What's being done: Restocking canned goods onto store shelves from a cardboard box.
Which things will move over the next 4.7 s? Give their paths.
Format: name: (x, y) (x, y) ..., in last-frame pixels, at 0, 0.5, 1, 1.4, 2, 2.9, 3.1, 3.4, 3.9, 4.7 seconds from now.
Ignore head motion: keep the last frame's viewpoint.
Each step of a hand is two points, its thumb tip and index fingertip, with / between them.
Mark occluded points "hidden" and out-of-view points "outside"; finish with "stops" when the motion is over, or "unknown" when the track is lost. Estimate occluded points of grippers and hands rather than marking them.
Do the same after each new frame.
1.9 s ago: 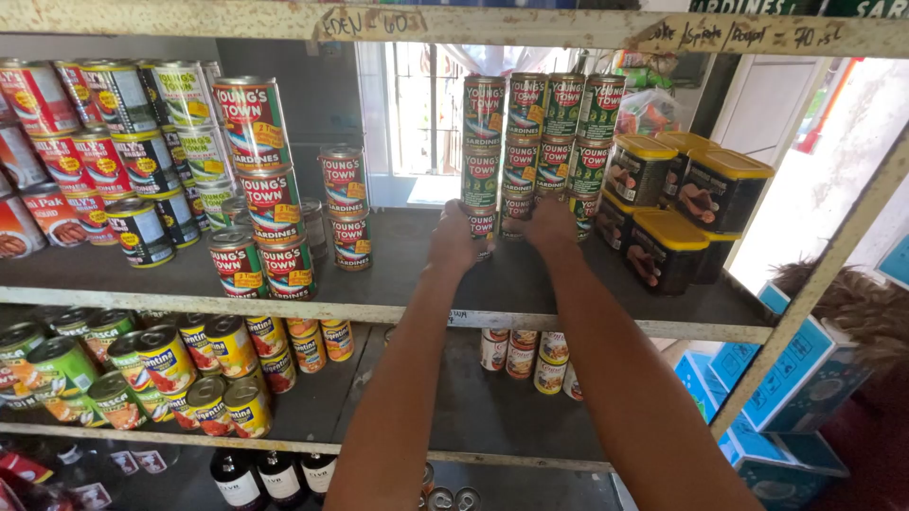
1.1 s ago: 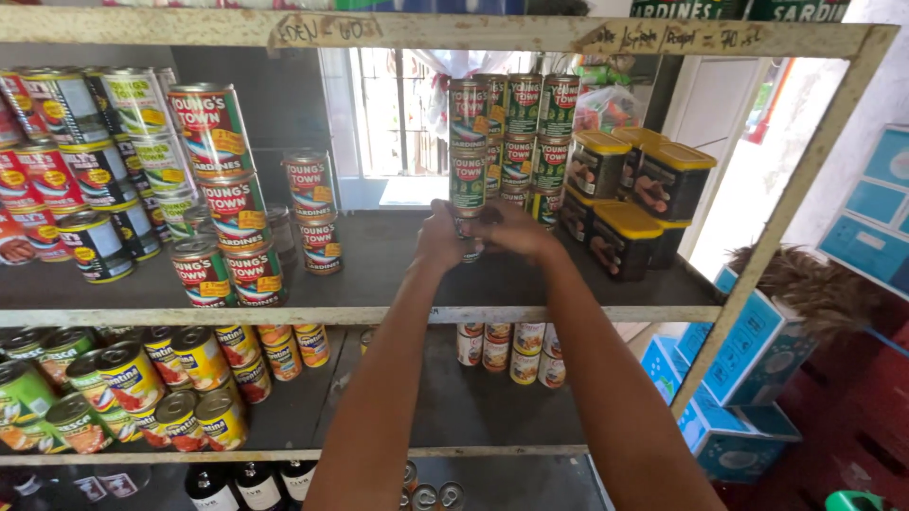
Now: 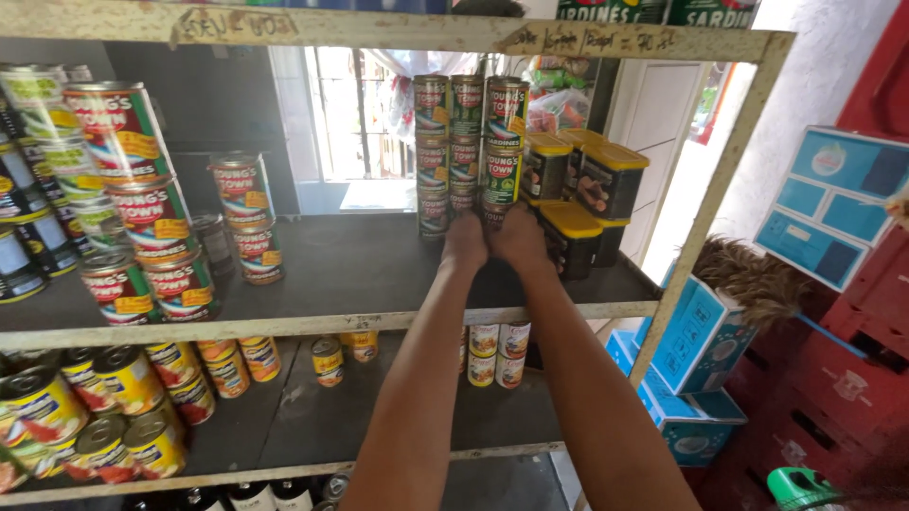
stack of three green Young's Town sardine cans: (503, 153) (507, 156) (500, 191) stops
green Young's Town sardine can: hidden hidden hidden hidden hidden outside outside outside outside (298, 297)
left hand: (476, 236)/(470, 220) (476, 231)/(471, 219) (473, 243)/(475, 240) (462, 261)/(459, 221) outside outside outside outside outside (283, 348)/(273, 306)
right hand: (485, 224)/(514, 214) (490, 224)/(517, 210) (502, 229)/(508, 227) (468, 254)/(486, 207) outside outside outside outside outside (265, 333)/(313, 266)

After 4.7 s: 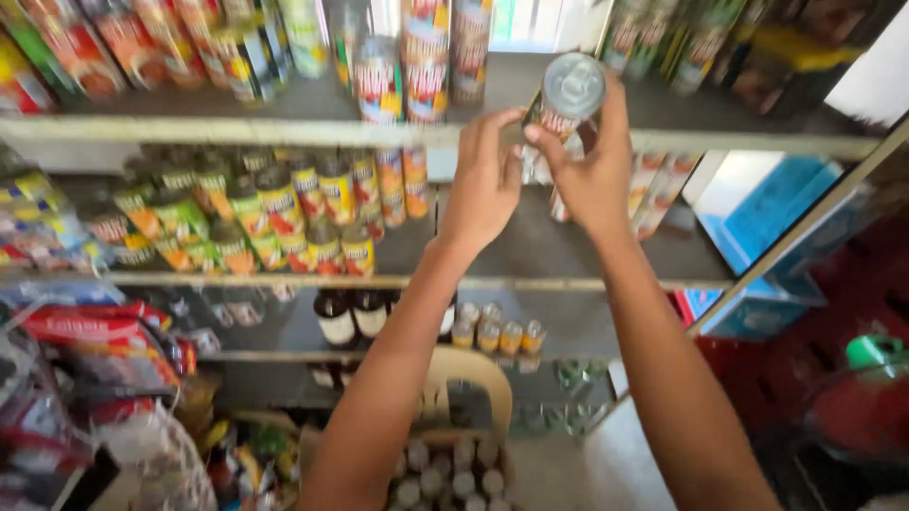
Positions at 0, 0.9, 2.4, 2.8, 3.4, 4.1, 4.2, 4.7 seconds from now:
green Young's Town sardine can: (568, 97) (543, 102) hidden hidden hidden (517, 105) (514, 98) (512, 120)
green Young's Town sardine can: hidden hidden (422, 412) (411, 440) (468, 366) (564, 19) (537, 33) (539, 69)
left hand: (518, 153)/(513, 114) (498, 220)/(503, 172) (397, 463)/(383, 427) (395, 439)/(402, 435) (460, 386)/(451, 364) (532, 121)/(483, 74) (528, 124)/(488, 87) (519, 141)/(482, 104)
right hand: (527, 131)/(578, 70) (549, 199)/(581, 164) (414, 438)/(414, 408) (422, 425)/(428, 414) (467, 381)/(463, 368) (527, 39)/(564, 8) (511, 54)/(545, 26) (505, 103)/(532, 80)

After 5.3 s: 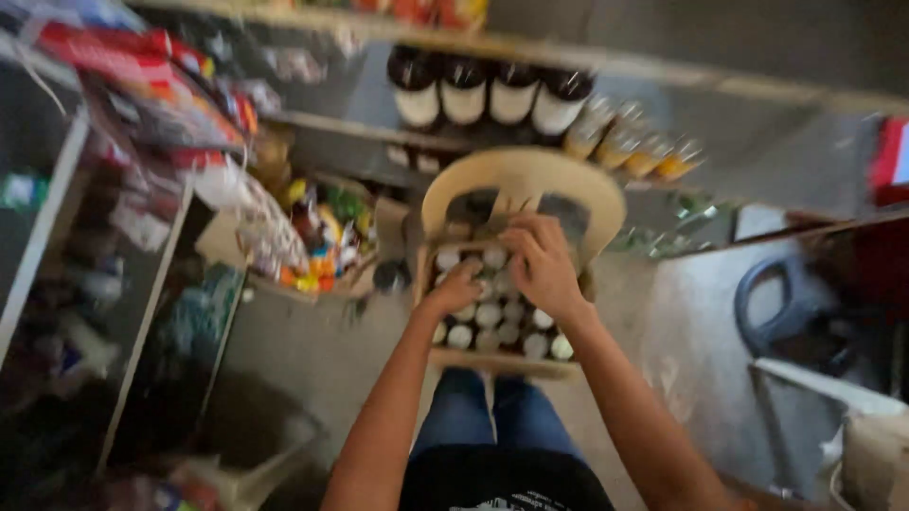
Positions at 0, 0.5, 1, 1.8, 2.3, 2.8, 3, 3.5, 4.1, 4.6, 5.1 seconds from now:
bright green Young's Town sardine can: hidden (471, 225) (476, 212) (495, 261) (620, 210) hidden hidden hidden hidden hidden hidden
left hand: (482, 283)/(480, 262) (452, 282)/(448, 252) (453, 273)/(451, 238) (472, 245)/(498, 248) (552, 199)/(572, 194) unknown
right hand: (521, 246)/(507, 229) (473, 244)/(472, 227) (446, 223)/(472, 201) (504, 242)/(509, 233) (585, 244)/(585, 212) unknown

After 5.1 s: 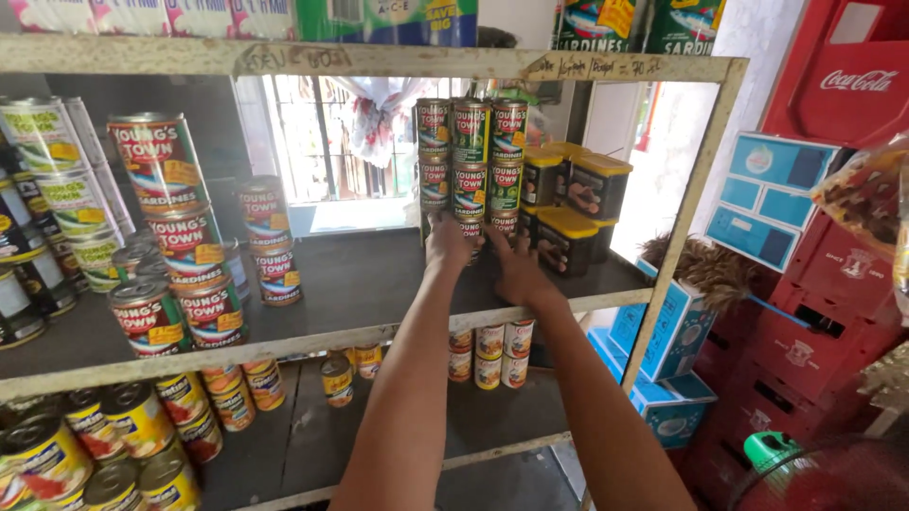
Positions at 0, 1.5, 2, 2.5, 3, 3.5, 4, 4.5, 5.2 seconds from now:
green Young's Town sardine can: (467, 238) hidden hidden hidden hidden hidden (392, 255) stops
green Young's Town sardine can: (469, 189) hidden hidden hidden hidden hidden hidden (393, 198) (393, 198)
red Family's sardine can: hidden hidden hidden outside outside outside (103, 435) (40, 292) outside
left hand: (482, 242)/(445, 217) outside outside outside outside outside (92, 464)/(117, 385) (75, 308)/(46, 267) (116, 509)/(87, 470)
right hand: (500, 283)/(491, 225) outside outside outside outside outside (118, 488)/(131, 400) (64, 329)/(74, 246) outside/(132, 469)

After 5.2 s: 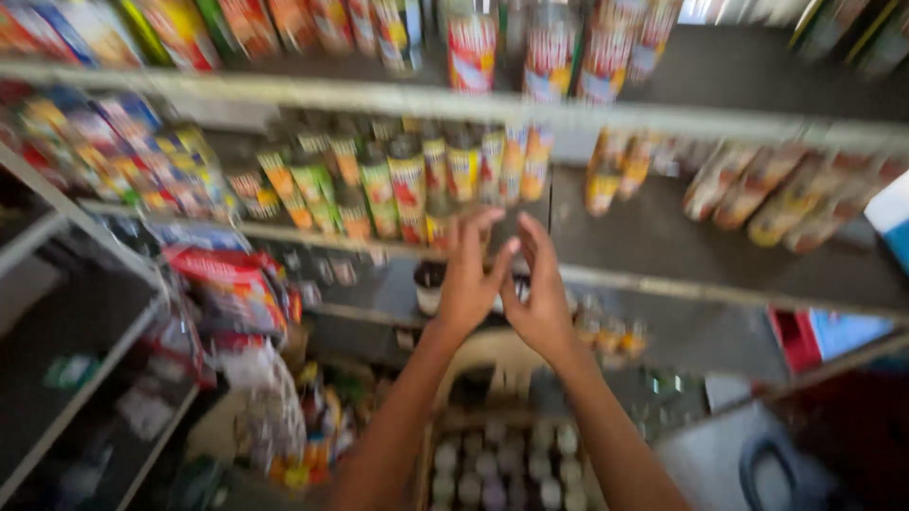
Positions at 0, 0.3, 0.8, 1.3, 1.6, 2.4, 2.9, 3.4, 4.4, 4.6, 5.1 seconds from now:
green Young's Town sardine can: hidden hidden (535, 477) (530, 470) (541, 455) (696, 169) (715, 86) (708, 84) hidden hidden hidden
red Young's Town sardine can: hidden hidden hidden hidden hidden hidden hidden hidden (539, 449) (539, 448) (509, 471)
left hand: (512, 246)/(494, 211) (525, 427)/(522, 413) (522, 481)/(519, 478) (507, 475)/(504, 472) (510, 442)/(537, 456) (665, 200)/(655, 160) (677, 166)/(675, 84) (646, 261)/(646, 204) (517, 493)/(513, 472) (511, 502)/(508, 482) (483, 455)/(484, 453)
right hand: (508, 274)/(528, 220) (555, 440)/(554, 412) (536, 486)/(544, 462) (537, 476)/(552, 458) (562, 457)/(551, 435) (683, 200)/(684, 163) (697, 112)/(749, 35) (666, 260)/(703, 230) (536, 477)/(549, 442) (533, 463)/(551, 427) (519, 479)/(525, 447)

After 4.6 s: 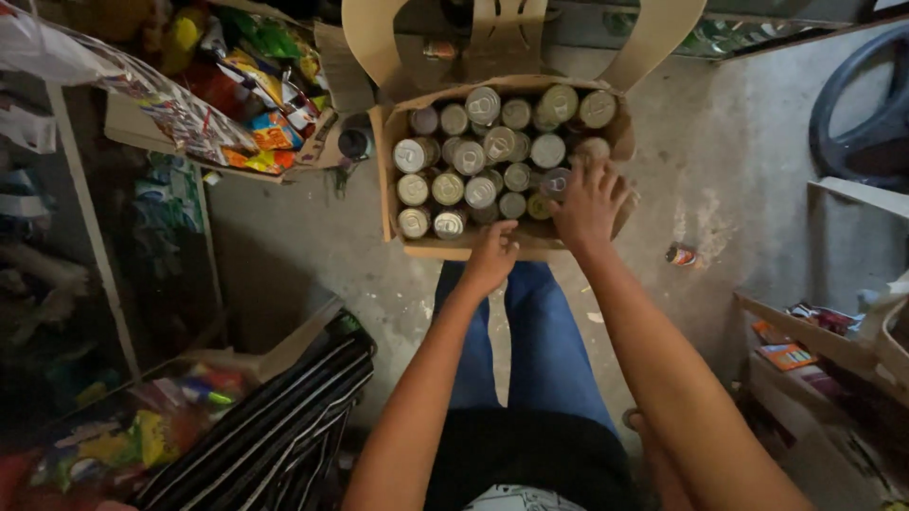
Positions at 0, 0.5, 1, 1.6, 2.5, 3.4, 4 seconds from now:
red Young's Town sardine can: (558, 185) (520, 223) (638, 77) hidden hidden hidden hidden
green Young's Town sardine can: hidden hidden hidden hidden hidden (572, 255) (558, 289)
left hand: (517, 243)/(514, 222) (486, 205)/(487, 196) (552, 22)/outside unknown
right hand: (548, 202)/(580, 157) (536, 241)/(547, 196) (643, 112)/(638, 15) unknown

